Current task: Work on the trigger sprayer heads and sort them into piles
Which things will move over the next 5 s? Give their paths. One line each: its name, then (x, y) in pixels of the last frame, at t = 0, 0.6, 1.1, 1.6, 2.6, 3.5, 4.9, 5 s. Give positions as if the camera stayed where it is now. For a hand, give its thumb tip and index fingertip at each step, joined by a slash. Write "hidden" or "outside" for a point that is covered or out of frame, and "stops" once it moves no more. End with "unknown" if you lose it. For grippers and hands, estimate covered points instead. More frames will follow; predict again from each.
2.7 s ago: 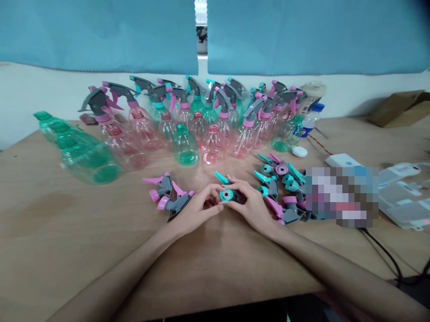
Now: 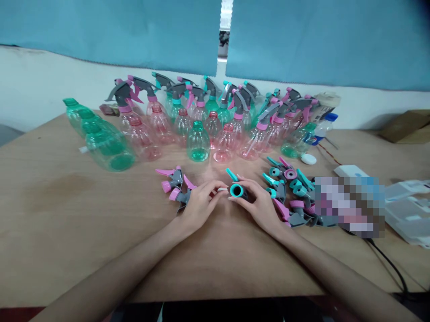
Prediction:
left hand: (225, 191)/(227, 190) (226, 190)/(227, 189) (227, 196)/(235, 190) (223, 196)/(233, 194) (240, 220)/(243, 198) (234, 205)/(240, 197) (237, 209)/(242, 195) (235, 207)/(239, 193)
right hand: (233, 198)/(234, 187) (232, 202)/(232, 190) (230, 206)/(230, 194) (232, 201)/(232, 190) stops

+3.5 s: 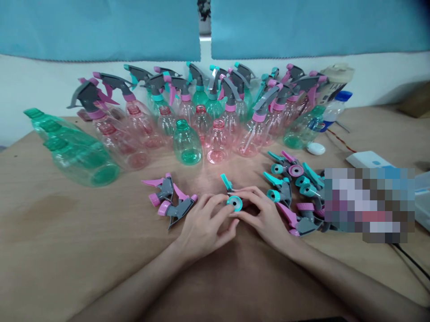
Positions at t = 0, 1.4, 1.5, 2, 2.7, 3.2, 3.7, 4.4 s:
teal and grey trigger sprayer head: (234, 201) (236, 197) (237, 198) (236, 200) (232, 208) (202, 240) (54, 294) (81, 288)
left hand: (231, 219)/(237, 209) (235, 221)/(240, 205) (233, 219)/(237, 203) (235, 222)/(239, 209) (234, 220)/(230, 201) (212, 228)/(211, 220) (130, 256)/(125, 243) (148, 252)/(149, 243)
right hand: (233, 212)/(230, 198) (232, 212)/(230, 197) (232, 211)/(231, 197) (232, 212)/(231, 198) (232, 215)/(226, 199) (225, 239)/(223, 213) (224, 239)/(220, 225) (242, 219)/(240, 207)

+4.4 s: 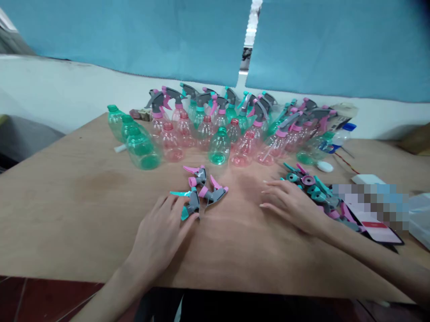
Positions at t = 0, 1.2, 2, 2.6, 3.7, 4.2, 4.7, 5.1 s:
pink and grey trigger sprayer head: (308, 179) (302, 178) (299, 169) (275, 218) (262, 200) (255, 200) stops
teal and grey trigger sprayer head: (293, 175) (289, 174) (260, 176) (255, 223) (253, 209) stops
left hand: (196, 215)/(193, 211) (292, 178)/(292, 172) (261, 181)/(266, 175) (249, 239)/(260, 232) (252, 212)/(257, 207) (253, 210)/(259, 198) (252, 209)/(258, 199) (249, 203)/(255, 202)
right hand: (265, 206)/(263, 198) (307, 180)/(301, 173) (297, 170)/(302, 165) (273, 226)/(279, 219) (259, 209)/(263, 199) (254, 210)/(252, 192) (257, 205)/(254, 191) (254, 209)/(251, 196)

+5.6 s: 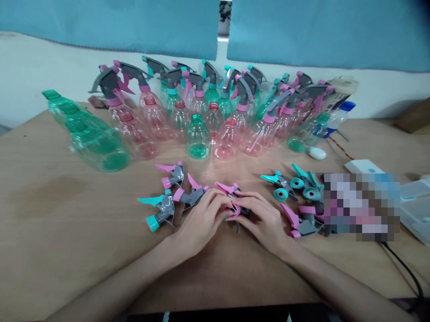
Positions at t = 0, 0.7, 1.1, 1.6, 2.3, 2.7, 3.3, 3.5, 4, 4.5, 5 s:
pink and grey trigger sprayer head: (235, 207) (240, 199) (245, 193) (252, 189) (245, 196) (243, 198) (235, 215) (236, 219) (237, 219) stops
left hand: (228, 211)/(232, 211) (218, 201)/(221, 201) (214, 197)/(220, 198) (214, 198)/(215, 200) (218, 202)/(222, 197) (221, 208)/(227, 211) (229, 219)/(233, 220) (229, 220)/(231, 218) (235, 247)/(245, 233) (233, 243)/(243, 234) (239, 243)/(246, 233)
right hand: (234, 217)/(230, 204) (239, 208)/(238, 195) (243, 203)/(245, 190) (249, 198)/(254, 186) (243, 209)/(248, 196) (240, 213)/(244, 199) (232, 229)/(233, 215) (233, 230)/(234, 217) (237, 228)/(237, 216) stops

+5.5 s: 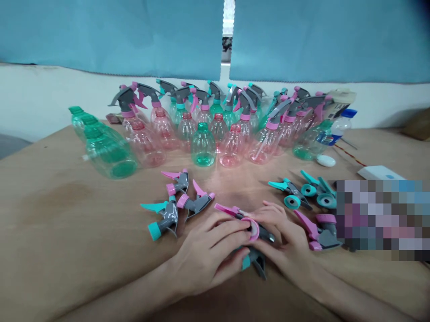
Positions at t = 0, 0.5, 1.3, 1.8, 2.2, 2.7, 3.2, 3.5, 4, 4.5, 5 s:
pink and grey trigger sprayer head: (251, 228) (256, 190) (204, 187) (205, 178) stops
teal and grey trigger sprayer head: (254, 259) (254, 259) (254, 259) (249, 258) (253, 249) (248, 226) (270, 210) (267, 207) (264, 205) (256, 202) (257, 203)
pile of trigger sprayer heads: (324, 215) (324, 215) (324, 215) (324, 215) (324, 215) (332, 215) (316, 207) (313, 204) (314, 199) stops
left hand: (243, 249)/(255, 239) (236, 241)/(241, 241) (241, 256)/(246, 257) (239, 250)/(243, 254) (248, 262)/(249, 242) (242, 238)/(245, 226) (266, 222)/(266, 212) (266, 221)/(266, 210) (252, 215)/(255, 205) (246, 205)/(252, 197) (242, 204)/(255, 201)
right hand: (249, 236)/(248, 226) (251, 194)/(253, 182) (193, 202)/(195, 183) (236, 214)/(233, 197) unknown

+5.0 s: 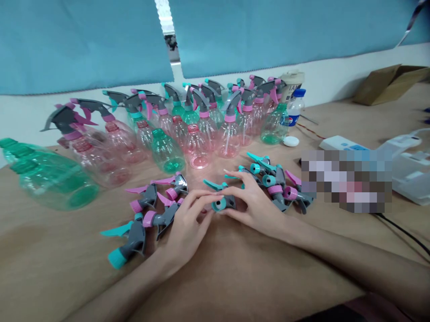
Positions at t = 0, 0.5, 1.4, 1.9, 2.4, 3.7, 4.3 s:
left hand: (209, 207)/(221, 201) (213, 208)/(217, 194) (214, 212)/(223, 203) (216, 214)/(226, 201) (219, 212)/(228, 198) (220, 218)/(224, 207) (221, 218)/(221, 210)

